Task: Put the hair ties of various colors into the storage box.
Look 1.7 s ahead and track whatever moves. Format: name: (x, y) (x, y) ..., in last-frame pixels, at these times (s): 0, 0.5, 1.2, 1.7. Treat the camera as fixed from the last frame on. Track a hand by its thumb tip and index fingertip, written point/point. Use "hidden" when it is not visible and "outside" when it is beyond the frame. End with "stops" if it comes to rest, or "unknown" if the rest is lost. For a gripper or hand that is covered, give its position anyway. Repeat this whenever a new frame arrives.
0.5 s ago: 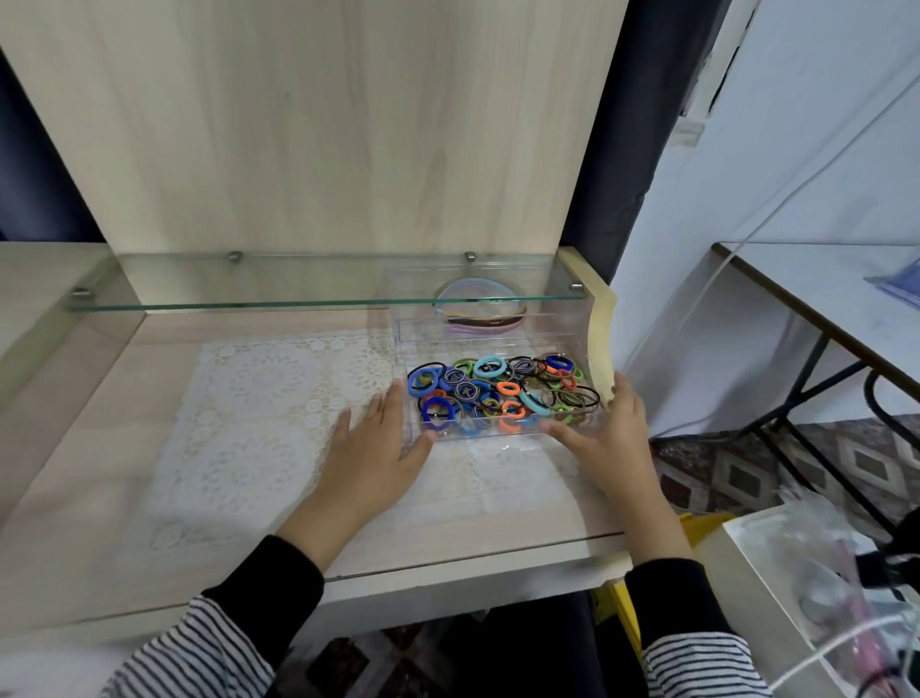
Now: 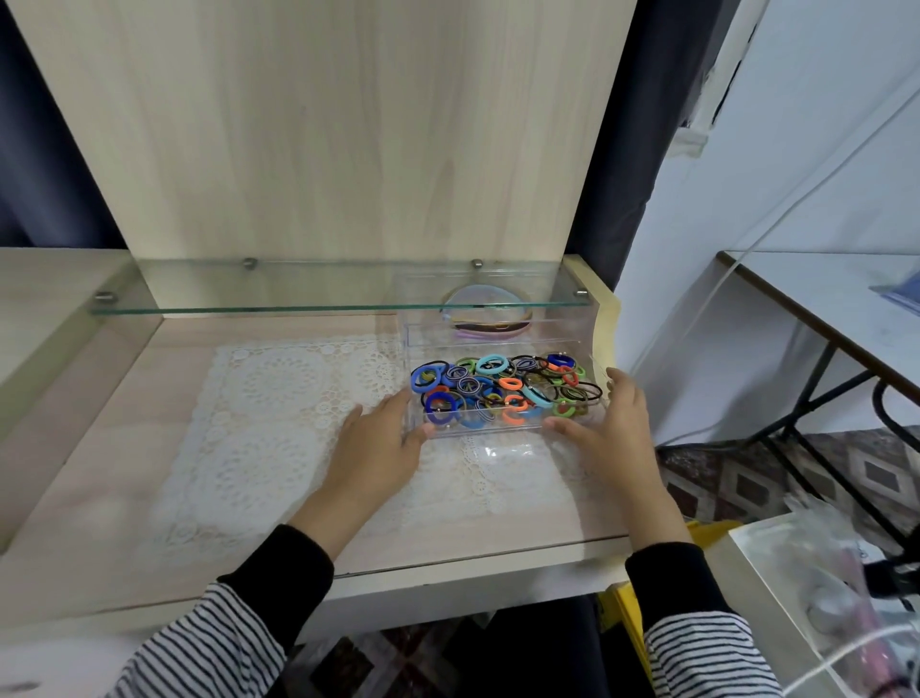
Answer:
clear plastic drawer of colorful hair ties: (502, 393) (499, 384) (492, 352) (485, 336)
left hand: (431, 417)/(408, 380) (430, 409)/(408, 372) (412, 371)/(403, 372) (412, 353)/(391, 345)
right hand: (544, 419)/(608, 365) (540, 413)/(601, 360) (526, 374)/(574, 356) (505, 356)/(573, 328)

